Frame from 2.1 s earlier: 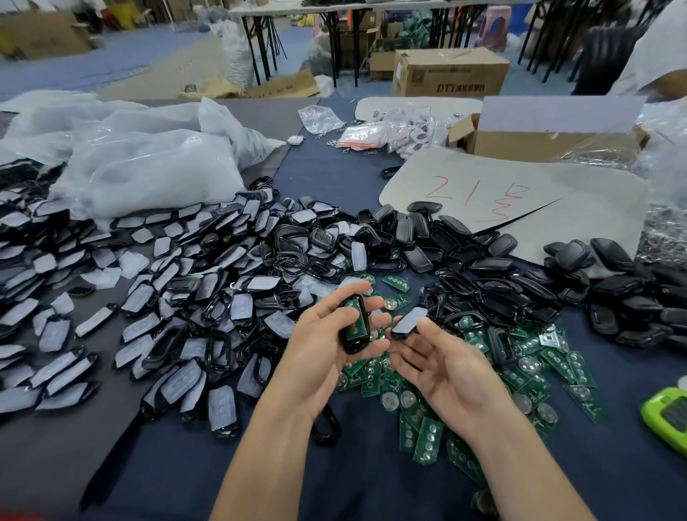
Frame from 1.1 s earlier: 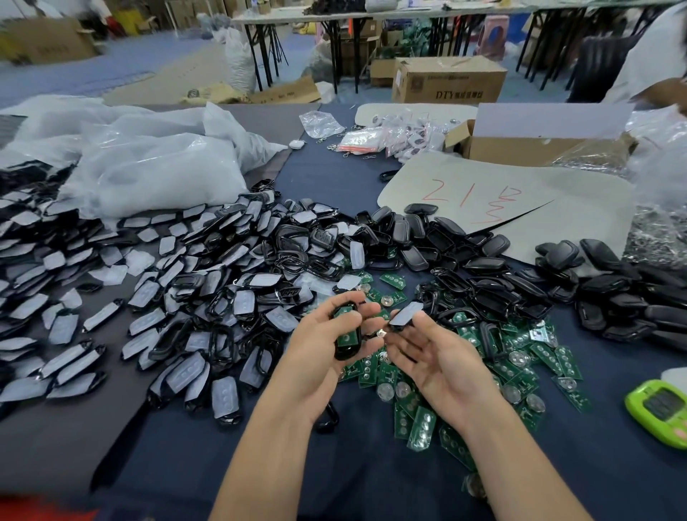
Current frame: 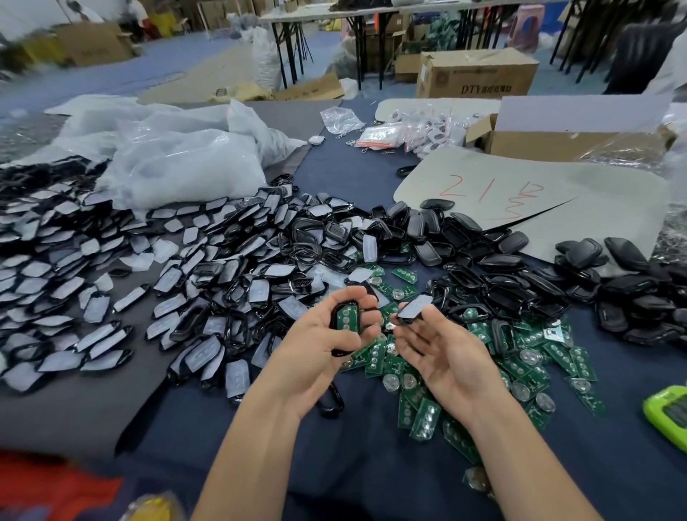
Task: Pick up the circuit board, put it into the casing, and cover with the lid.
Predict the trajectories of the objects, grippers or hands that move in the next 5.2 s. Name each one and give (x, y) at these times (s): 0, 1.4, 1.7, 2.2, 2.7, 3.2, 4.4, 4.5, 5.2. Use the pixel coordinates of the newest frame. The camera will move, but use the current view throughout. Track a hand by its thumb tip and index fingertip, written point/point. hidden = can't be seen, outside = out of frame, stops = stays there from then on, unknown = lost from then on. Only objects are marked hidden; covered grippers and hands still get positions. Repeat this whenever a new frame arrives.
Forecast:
black key fob casing: (345, 325) (374, 310) (383, 305) (405, 307) (394, 301) (400, 284) (459, 264) hidden hidden
black lid with grey button pad: (414, 308) (387, 303) (386, 303) (407, 305) (396, 299) (401, 282) (459, 264) hidden hidden
left hand: (361, 347)/(365, 298) (374, 305)/(397, 289) (374, 287)/(402, 296) (395, 292)/(404, 281) (385, 292)/(395, 283) (392, 279)/(398, 262) (355, 272)/(384, 273) (357, 274)/(379, 274) (413, 324)/(407, 286)
right hand: (419, 309)/(403, 316) (377, 318)/(371, 308) (370, 315)/(369, 308) (398, 322)/(392, 283) (400, 300)/(390, 281) (406, 287)/(401, 261) (460, 272)/(436, 270) (483, 260)/(458, 258) (437, 335)/(431, 302)

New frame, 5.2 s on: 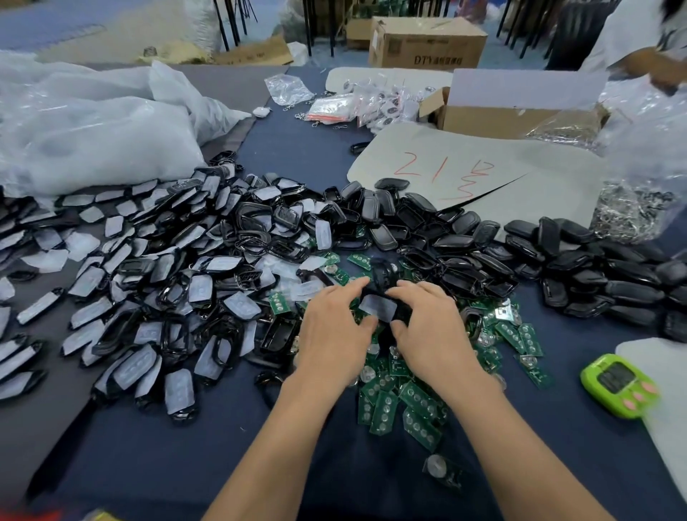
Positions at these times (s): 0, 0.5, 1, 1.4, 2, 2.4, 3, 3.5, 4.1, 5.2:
black lid with grey button pad: (379, 307) (344, 275) hidden hidden hidden hidden hidden hidden hidden hidden
black key fob casing: hidden hidden hidden (356, 231) (377, 234) (380, 222) (360, 239) (362, 232) (364, 231) (368, 237)
green circuit board: hidden (403, 315) (403, 315) (394, 314) (409, 275) (418, 247) (388, 227) (384, 234) (375, 235) (372, 240)
left hand: (372, 314)/(364, 274) (325, 275)/(329, 275) (341, 251)/(350, 226) (347, 235)/(347, 225) (379, 240)/(378, 219) (370, 215)/(374, 210) (346, 237)/(348, 224) (360, 233)/(366, 227) (357, 238)/(362, 222) (368, 243)/(369, 228)
right hand: (395, 322)/(389, 289) (413, 283)/(400, 269) (408, 302)/(411, 300) (398, 319)/(401, 315) (411, 282)/(409, 274) (411, 254)/(424, 243) (383, 236)/(386, 229) (383, 239)/(389, 221) (374, 233)/(379, 229) (377, 232)/(380, 236)

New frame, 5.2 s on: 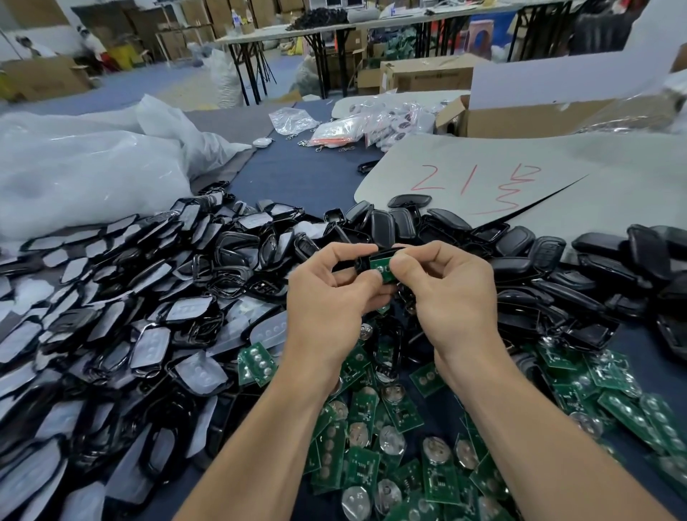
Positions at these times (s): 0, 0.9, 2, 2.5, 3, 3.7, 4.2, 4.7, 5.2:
black key fob casing: (378, 265) (371, 269) hidden (353, 262) (330, 261) (366, 246) (355, 244) (345, 246) (338, 249)
green circuit board: (383, 269) (374, 271) hidden hidden hidden (368, 244) (357, 242) (346, 242) (337, 243)
black lid with grey button pad: hidden hidden hidden hidden (376, 239) (389, 252) (380, 269) (387, 253) (388, 251)

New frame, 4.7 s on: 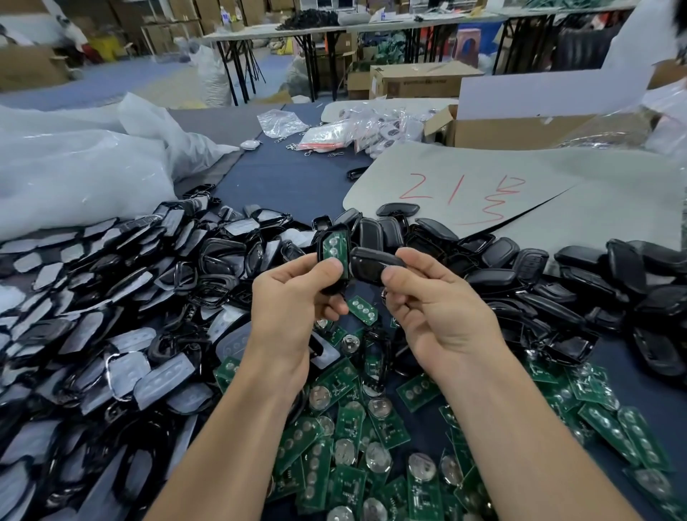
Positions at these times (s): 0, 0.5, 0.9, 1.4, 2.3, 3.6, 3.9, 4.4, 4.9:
black key fob casing: (334, 258) (326, 261) (304, 264) (314, 269) (306, 267) (312, 271) (294, 266) (288, 261) (332, 278)
green circuit board: (335, 254) (325, 254) (304, 263) (314, 269) (305, 267) (312, 271) (294, 267) (286, 262) (333, 280)
black lid with grey button pad: (376, 265) (377, 263) (376, 263) (369, 266) (363, 268) (353, 280) (347, 288) (362, 273) (363, 274)
left hand: (338, 265)/(344, 271) (332, 266)/(345, 266) (329, 305)/(334, 282) (353, 275)/(352, 281) (355, 278)/(351, 280) (347, 273)/(331, 291) (334, 267)/(327, 292) (312, 226)/(345, 271) (330, 258)/(354, 254)
right hand: (375, 276)/(395, 254) (378, 273)/(395, 256) (376, 273)/(395, 255) (373, 275)/(391, 258) (357, 298)/(356, 248) (350, 296)/(338, 299) (353, 283)/(336, 294) (372, 266)/(335, 278) (369, 276)/(346, 266)

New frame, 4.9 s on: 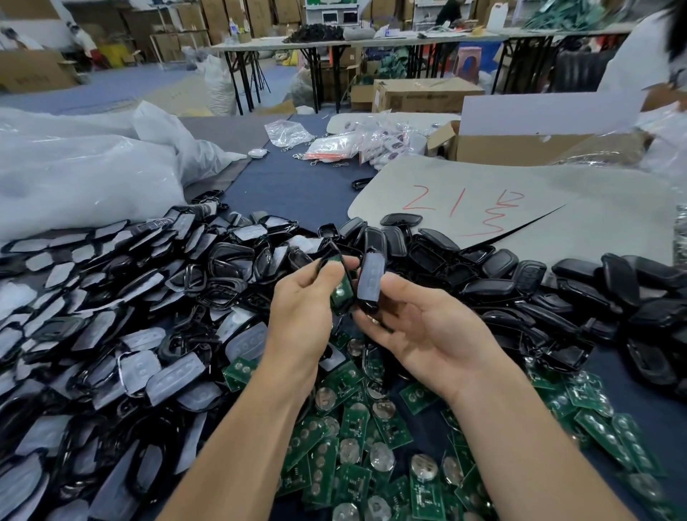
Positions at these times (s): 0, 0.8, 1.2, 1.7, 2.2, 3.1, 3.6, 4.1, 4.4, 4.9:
black key fob casing: (339, 283) (362, 273) (363, 280) (366, 290) (363, 302) (357, 303) (365, 276) (349, 294) (579, 186) hidden
black lid with grey button pad: (370, 279) (368, 271) (367, 279) (369, 290) (363, 302) (357, 303) (365, 276) (349, 294) (579, 186) hidden
left hand: (338, 263)/(361, 260) (371, 278)/(372, 269) (382, 300)/(375, 266) (382, 310)/(369, 269) (348, 278)/(365, 279) (352, 269)/(361, 268) (368, 281)/(386, 276) (338, 257)/(368, 281) (302, 239)/(338, 247) (309, 269)/(322, 249)
right hand: (376, 281)/(355, 271) (364, 295)/(361, 281) (362, 314)/(363, 273) (363, 312)/(369, 278) (370, 316)/(357, 276) (364, 294)/(353, 288) (373, 288)/(369, 277) (353, 306)/(347, 296) (482, 222)/(415, 228) (354, 331)/(342, 308)

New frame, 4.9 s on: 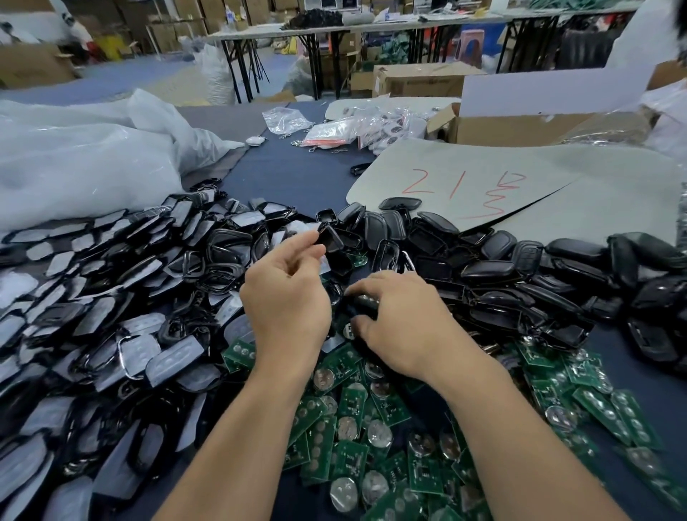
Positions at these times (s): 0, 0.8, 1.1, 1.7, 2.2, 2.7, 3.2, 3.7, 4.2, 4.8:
black key fob casing: hidden hidden (353, 292) (377, 271) (370, 273) (356, 246) (341, 244) (345, 247) (352, 262) (355, 274)
green circuit board: hidden (391, 273) (391, 270) (400, 260) (392, 272) (385, 284) (378, 295) (382, 292) (376, 251) (375, 253)
left hand: (306, 252)/(318, 231) (365, 291)/(360, 253) (369, 294)/(357, 250) (339, 252)/(349, 242) (354, 254)/(355, 250) (337, 246)/(344, 216) (322, 241)/(331, 214) (329, 249)/(332, 222) (329, 245)/(351, 224) (333, 252)/(351, 242)
right hand: (352, 314)/(340, 291) (386, 277)/(384, 254) (390, 277)/(386, 252) (392, 263)/(391, 258) (360, 295)/(365, 280) (384, 302)/(372, 293) (385, 288)/(377, 269) (382, 298)/(375, 276) (382, 256)/(372, 242) (385, 253)/(379, 245)

